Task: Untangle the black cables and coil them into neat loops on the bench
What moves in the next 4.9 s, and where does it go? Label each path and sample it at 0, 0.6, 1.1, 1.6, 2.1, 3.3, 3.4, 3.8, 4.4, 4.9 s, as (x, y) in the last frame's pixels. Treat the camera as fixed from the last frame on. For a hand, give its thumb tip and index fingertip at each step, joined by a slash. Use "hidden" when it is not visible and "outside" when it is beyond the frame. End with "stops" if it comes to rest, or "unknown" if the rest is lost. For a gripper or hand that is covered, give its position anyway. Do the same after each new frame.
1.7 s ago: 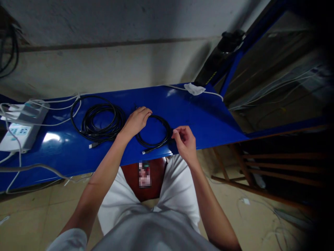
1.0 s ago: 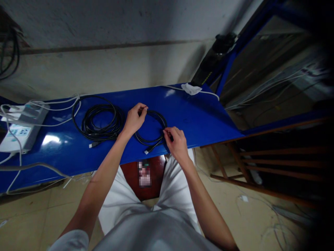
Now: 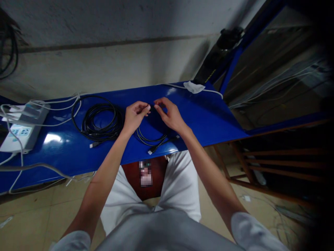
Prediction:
small black cable coil: (152, 128) (151, 126) (153, 126) (154, 125) (152, 123) (151, 123) (151, 123) (151, 123) (150, 123) (144, 130)
left hand: (152, 107)/(148, 107) (150, 104)/(145, 105) (149, 100)/(146, 106) (147, 99)/(146, 107) (145, 97)/(142, 107) (144, 108)/(145, 106) (145, 108)/(146, 107) (139, 98)/(139, 99) (163, 144)/(158, 136) (154, 155)/(152, 148)
right hand: (155, 106)/(155, 107) (147, 96)/(149, 100) (150, 94)/(152, 98) (150, 93)/(152, 99) (151, 92)/(152, 97) (149, 93)/(151, 103) (148, 93)/(150, 104) (147, 94)/(149, 102) (144, 99)/(150, 105) (135, 98)/(143, 107)

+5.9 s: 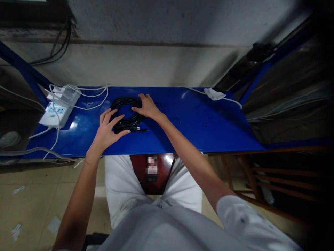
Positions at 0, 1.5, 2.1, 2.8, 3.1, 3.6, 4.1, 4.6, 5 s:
small black cable coil: (128, 113) (260, 129) (230, 129) (191, 114) stops
large black cable coil: (127, 114) (256, 132) (227, 131) (190, 116) stops
left hand: (129, 129)/(124, 117) (226, 147)/(250, 134) (200, 134)/(196, 119) (164, 108)/(164, 106) (149, 94)/(149, 96) (141, 91)/(141, 92) (137, 89)/(138, 91) (138, 90)/(139, 91) (140, 89)/(141, 92)
right hand: (133, 107)/(137, 97) (264, 120)/(263, 125) (237, 122)/(237, 125) (191, 104)/(192, 100) (205, 112)/(207, 106) (196, 132)/(198, 120) stops

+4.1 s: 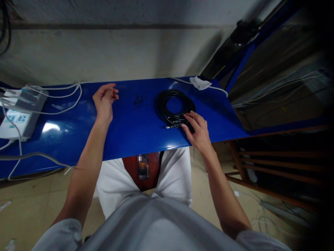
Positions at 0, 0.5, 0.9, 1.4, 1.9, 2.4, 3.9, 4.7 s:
left hand: (113, 84)/(115, 86) (114, 86)/(116, 86) (116, 84)/(118, 87) (123, 85)/(125, 91) stops

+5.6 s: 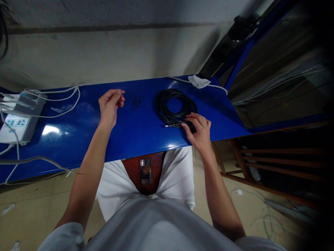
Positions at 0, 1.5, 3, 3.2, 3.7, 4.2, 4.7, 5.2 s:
small black cable coil: (177, 106) (177, 106) (178, 109) (179, 107) (180, 104) (173, 107) (120, 148) (107, 125)
left hand: (122, 87)/(124, 93) (122, 88)/(124, 93) (122, 88)/(124, 93) (122, 87)/(123, 94) (121, 88)/(123, 93) (154, 141)/(161, 129) (128, 170)/(134, 174) (119, 142)/(123, 141)
right hand: (182, 124)/(184, 120) (182, 124)/(184, 121) (177, 129)/(185, 129) (181, 122)/(186, 120) (190, 104)/(196, 104) (173, 126)/(182, 126) (115, 171)/(124, 163) (111, 131)/(108, 121)

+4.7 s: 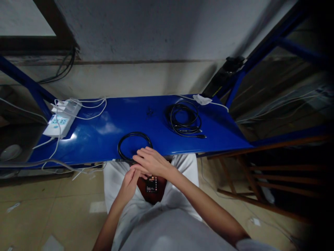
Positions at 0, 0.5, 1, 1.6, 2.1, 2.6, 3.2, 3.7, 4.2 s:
small black cable coil: (135, 149) (126, 128) stops
large black cable coil: (184, 118) (184, 118) (184, 118) (184, 118) (183, 117) (182, 115) (181, 115) (192, 116) (193, 118)
left hand: (141, 167)/(145, 174) (137, 141)/(138, 142) (119, 101)/(122, 104) (113, 94)/(117, 97) (111, 91)/(115, 97) (111, 91)/(116, 98) (113, 91)/(117, 98) (124, 97)/(121, 101) (132, 105)/(129, 106)
right hand: (131, 167)/(138, 161) (129, 133)/(127, 125) (140, 109)/(139, 103) (147, 105)/(147, 103) (175, 133)/(182, 113) (181, 130)/(180, 124) (176, 127)/(179, 123) (188, 125)/(192, 122) (147, 107)/(149, 101)

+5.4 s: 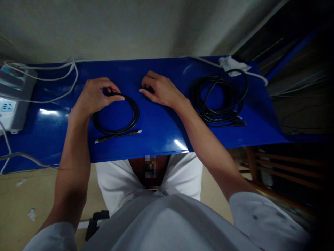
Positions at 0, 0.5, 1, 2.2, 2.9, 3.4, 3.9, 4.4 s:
left hand: (127, 98)/(121, 93) (129, 96)/(124, 93) (130, 95)/(124, 93) (136, 92)/(135, 86) (133, 89)/(129, 89) (132, 87)/(127, 86) (136, 93)/(129, 87) (134, 88)/(130, 84)
right hand: (140, 91)/(142, 88) (141, 83)/(140, 84) (143, 77)/(141, 79) (136, 91)/(129, 90) (136, 89)/(131, 87) (141, 86)/(138, 83) (137, 88)/(137, 84) (127, 93)/(129, 86)

